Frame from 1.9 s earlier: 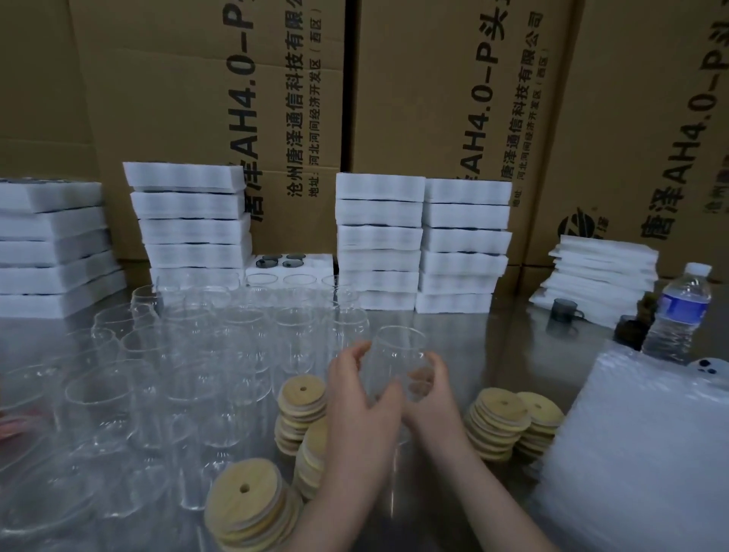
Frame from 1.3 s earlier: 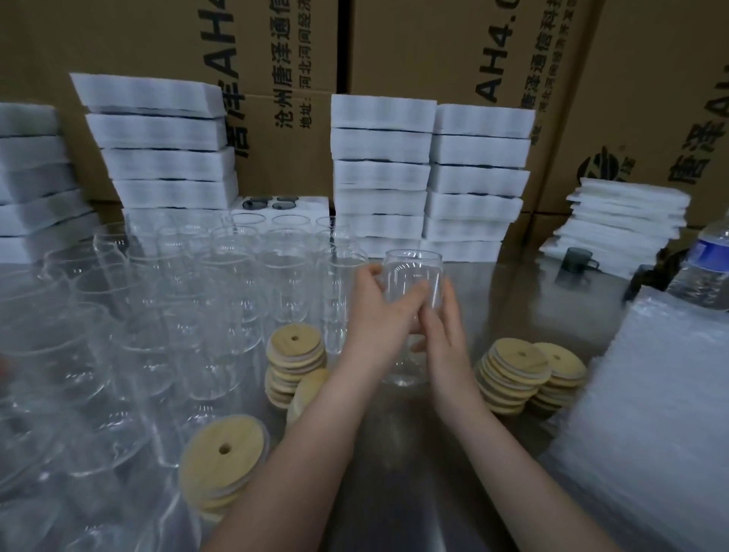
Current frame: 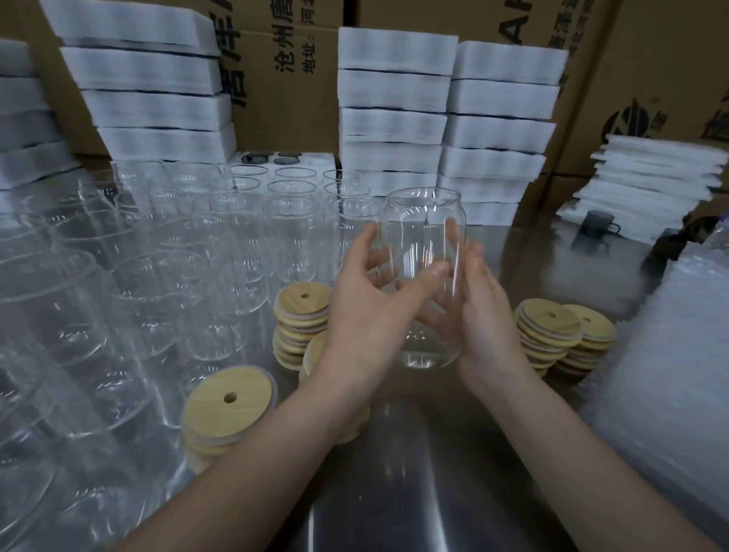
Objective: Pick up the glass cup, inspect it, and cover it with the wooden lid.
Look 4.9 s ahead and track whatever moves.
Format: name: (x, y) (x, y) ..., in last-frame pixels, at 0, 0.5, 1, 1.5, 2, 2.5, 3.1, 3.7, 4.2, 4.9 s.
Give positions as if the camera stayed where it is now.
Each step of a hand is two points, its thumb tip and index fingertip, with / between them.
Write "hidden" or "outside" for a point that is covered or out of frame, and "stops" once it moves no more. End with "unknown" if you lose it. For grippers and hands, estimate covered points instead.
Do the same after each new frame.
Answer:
clear glass cup: (423, 277) (438, 266) (438, 267) (437, 261) (431, 253) (422, 265) (487, 270) (476, 260) (470, 250) (442, 240)
left hand: (445, 268)/(383, 216) (479, 247)/(398, 204) (468, 252)/(401, 207) (414, 228)/(390, 193) (473, 264)/(389, 202) (386, 224)/(375, 186) (540, 314)/(451, 192) (513, 292)/(445, 179) (492, 300)/(422, 203) (484, 286)/(407, 197)
right hand: (470, 241)/(440, 219) (483, 239)/(418, 236) (462, 248)/(436, 245) (487, 232)/(412, 239) (454, 250)/(462, 212) (476, 237)/(452, 229) (555, 210)/(472, 186) (483, 206)/(493, 182) (502, 196)/(478, 183) (439, 240)/(464, 163)

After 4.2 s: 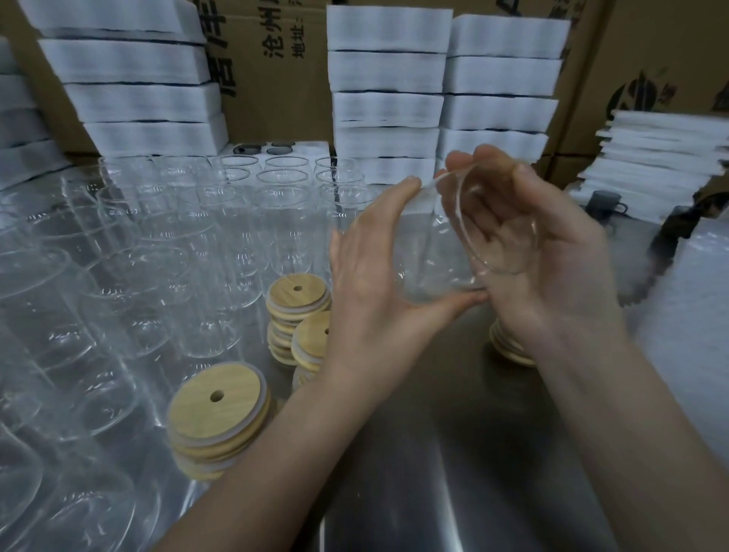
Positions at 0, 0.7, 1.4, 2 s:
clear glass cup: (465, 233) (435, 223) (362, 235) (371, 242)
left hand: (491, 286)/(413, 184) (481, 271)/(397, 179) (302, 192)/(338, 203) (291, 208)/(348, 238)
right hand: (499, 172)/(471, 159) (428, 221)/(456, 138) (387, 310)/(408, 194) (437, 258)/(405, 191)

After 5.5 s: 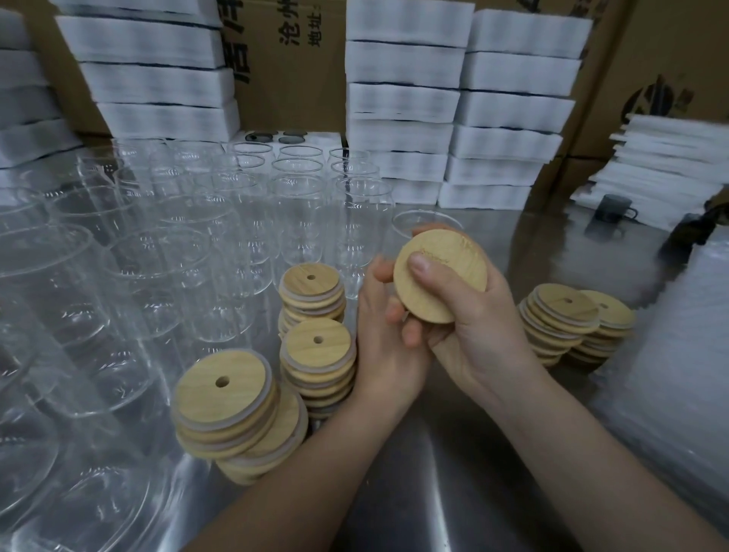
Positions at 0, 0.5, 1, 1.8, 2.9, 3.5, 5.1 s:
clear glass cup: hidden hidden (411, 267) (403, 266) (404, 265) (431, 270) hidden
round wooden lid: (441, 275) (454, 270) (468, 263) (494, 244) (506, 247) (533, 224) hidden

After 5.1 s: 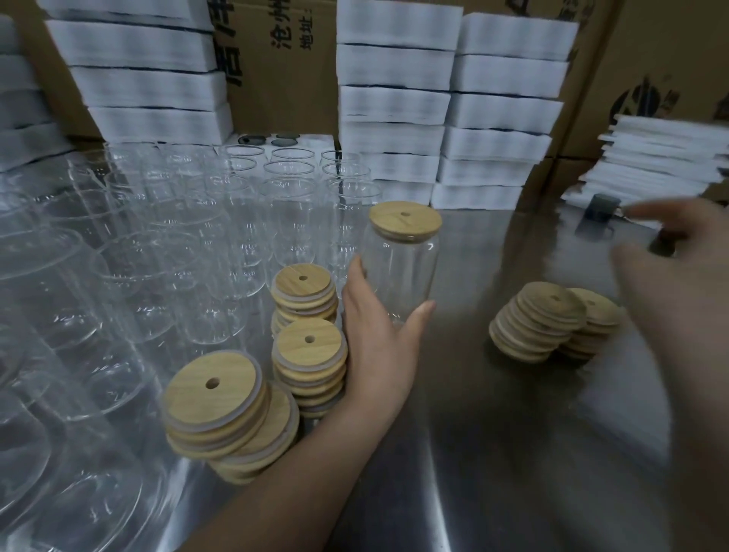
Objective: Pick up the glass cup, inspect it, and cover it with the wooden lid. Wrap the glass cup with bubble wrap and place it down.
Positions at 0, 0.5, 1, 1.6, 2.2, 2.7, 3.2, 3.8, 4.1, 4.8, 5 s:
clear glass cup: hidden hidden (388, 268) (388, 268) (388, 268) (388, 268) (461, 195) hidden hidden (463, 253) (482, 247)
round wooden lid: hidden hidden (396, 215) (396, 215) (396, 215) (396, 215) (568, 130) hidden hidden (487, 194) (516, 177)
bubble wrap bag: (632, 393) (632, 393) (532, 343) (478, 316) (475, 301) (465, 316) (457, 288) hidden hidden (450, 274) (462, 262)

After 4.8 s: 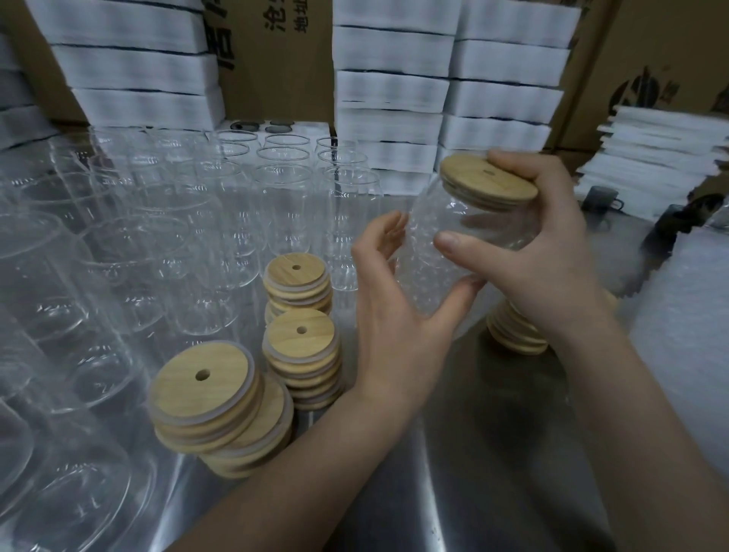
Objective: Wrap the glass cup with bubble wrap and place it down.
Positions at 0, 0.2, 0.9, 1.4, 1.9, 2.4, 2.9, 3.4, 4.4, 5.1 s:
clear glass cup: (465, 239) (485, 233) (463, 247) (447, 265) (443, 281) (445, 287) (445, 290) (439, 297) (439, 283) (408, 193)
round wooden lid: (489, 179) (519, 161) (487, 181) (460, 207) (455, 226) (459, 229) (462, 232) (445, 240) (445, 212) (423, 142)
bubble wrap bag: (450, 262) (462, 250) (454, 270) (441, 282) (448, 269) (443, 272) (445, 275) (441, 286) (440, 280) (407, 191)
left hand: (478, 276)/(401, 215) (480, 297)/(394, 200) (479, 298)/(427, 255) (473, 299)/(421, 257) (492, 298)/(412, 234) (449, 243)/(412, 206) (426, 214)/(421, 202) (396, 204)/(385, 230) (399, 264)/(413, 216) (464, 345)/(453, 356)
right hand: (440, 238)/(491, 154) (465, 209)/(521, 139) (442, 229)/(488, 160) (434, 248)/(457, 187) (515, 166)/(499, 153) (480, 208)/(469, 185) (502, 197)/(501, 211) (489, 183)/(490, 225) (396, 241)/(450, 205) (388, 145)/(442, 143)

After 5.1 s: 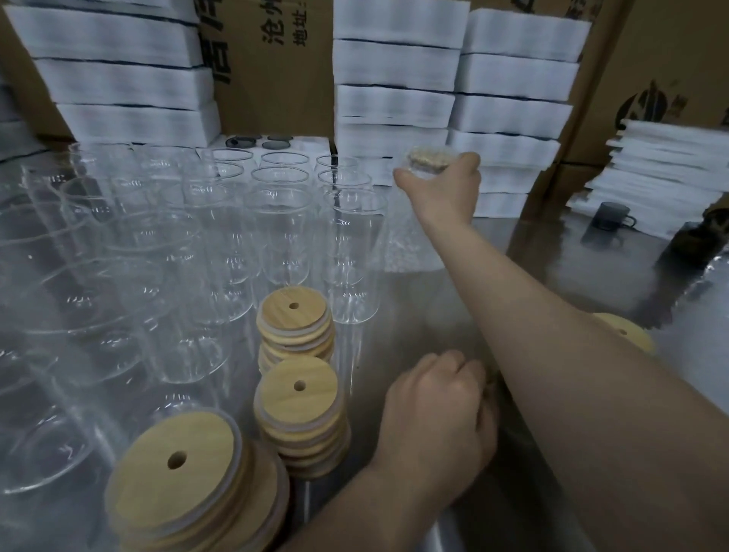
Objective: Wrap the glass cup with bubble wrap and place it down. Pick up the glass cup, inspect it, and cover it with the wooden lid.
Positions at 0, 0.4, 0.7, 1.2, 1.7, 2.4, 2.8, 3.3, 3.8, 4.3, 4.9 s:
clear glass cup: (416, 216) (396, 204) (397, 207) (410, 203) stops
round wooden lid: (431, 160) (404, 156) (404, 162) (408, 162) stops
bubble wrap bag: (416, 216) (395, 203) (395, 204) (414, 194) stops
clear glass cup: (357, 256) (357, 256) (357, 256) (357, 256) (371, 258) (441, 307) (443, 312) (425, 324) (431, 327) stops
right hand: (394, 165)/(451, 162) (372, 163)/(425, 152) (371, 169)/(430, 158) (362, 134)/(394, 154) (351, 275)/(387, 235) (481, 268)/(452, 263) (488, 261)/(418, 272) (464, 259)/(440, 247) (475, 257)/(441, 251) (472, 260)/(415, 280) (454, 266)/(422, 281)

